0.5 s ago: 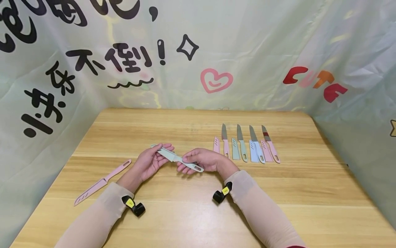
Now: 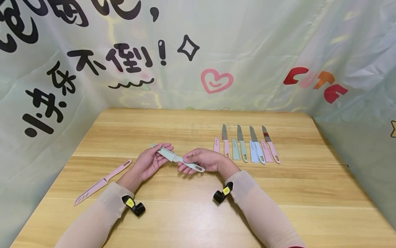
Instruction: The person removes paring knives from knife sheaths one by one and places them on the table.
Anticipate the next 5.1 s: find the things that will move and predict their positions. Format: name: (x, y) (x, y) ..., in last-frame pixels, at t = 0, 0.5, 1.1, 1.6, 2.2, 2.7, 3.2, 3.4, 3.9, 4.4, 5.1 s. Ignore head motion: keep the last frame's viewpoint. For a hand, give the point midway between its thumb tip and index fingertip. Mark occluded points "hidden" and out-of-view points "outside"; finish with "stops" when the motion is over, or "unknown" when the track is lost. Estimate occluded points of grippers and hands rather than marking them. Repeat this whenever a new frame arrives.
green-handled paring knife: (181, 159) (182, 159) (182, 160) (183, 160) (185, 159) (187, 158) (189, 158) (189, 158) (190, 158) stops
right hand: (184, 163) (185, 164) (186, 164) (186, 164) (189, 163) (192, 161) (193, 161) (193, 160) (195, 160) stops

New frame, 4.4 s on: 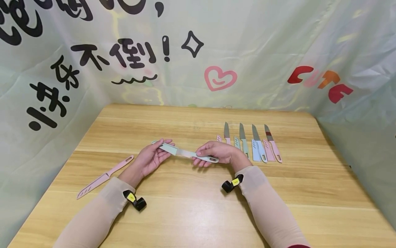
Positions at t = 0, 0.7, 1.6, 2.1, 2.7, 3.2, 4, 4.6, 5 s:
green-handled paring knife: (194, 155) (195, 155) (197, 154) (199, 154) (199, 154) (200, 153) (201, 147) (203, 139) (204, 135)
right hand: (198, 158) (199, 158) (201, 157) (203, 156) (204, 156) (205, 155) (207, 151) (208, 142) (209, 138)

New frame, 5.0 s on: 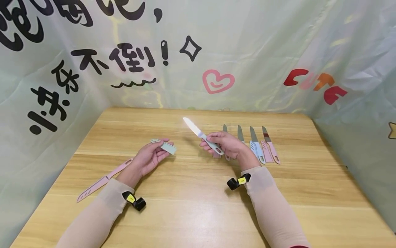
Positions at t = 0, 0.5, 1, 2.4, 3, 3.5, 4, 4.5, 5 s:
green knife sheath: (163, 145) (166, 143) (172, 139) (188, 138) (193, 138) (198, 141) (199, 143) stops
left hand: (168, 141) (168, 139) (175, 136) (193, 133) (198, 135) (203, 138) (204, 140) (205, 143) (203, 143)

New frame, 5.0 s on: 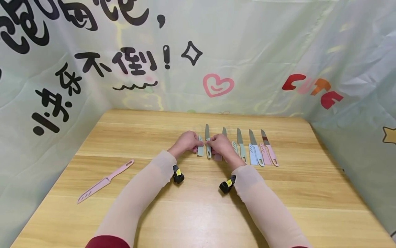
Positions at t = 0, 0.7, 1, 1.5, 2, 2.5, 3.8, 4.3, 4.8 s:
pink-handled paring knife: (111, 177) (111, 177) (111, 177) (111, 177) (111, 177) (111, 177) (113, 176) (118, 177) (126, 174)
left hand: (203, 146) (202, 146) (199, 145) (190, 146) (177, 151) (161, 156) (127, 171) (128, 174) (136, 171)
right hand: (211, 144) (213, 145) (213, 140) (208, 137) (200, 141) (188, 146) (163, 153) (152, 159) (146, 163)

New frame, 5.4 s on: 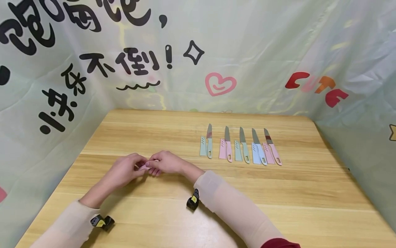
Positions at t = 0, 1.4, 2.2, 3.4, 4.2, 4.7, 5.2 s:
pink-handled paring knife: (140, 169) (153, 162) (163, 153) (168, 153) (170, 156) stops
pink knife sheath: (134, 171) (142, 163) (147, 152) (155, 147) (157, 151) stops
left hand: (149, 168) (158, 164) (147, 145) (158, 143) (160, 146) (162, 147) (163, 148)
right hand: (148, 168) (161, 165) (173, 156) (171, 156) (172, 160) (175, 160) (176, 161)

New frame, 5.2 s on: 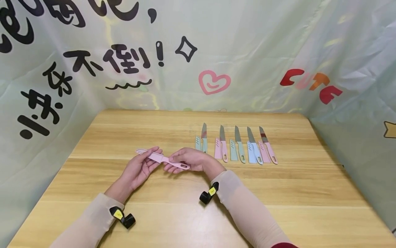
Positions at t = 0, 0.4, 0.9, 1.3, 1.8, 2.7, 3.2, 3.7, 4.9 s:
pink-handled paring knife: (165, 159) (166, 160) (167, 160) (167, 160) (168, 160) (170, 160) (170, 161) stops
right hand: (170, 163) (171, 164) (172, 164) (172, 164) (173, 164) (174, 164) (175, 164) stops

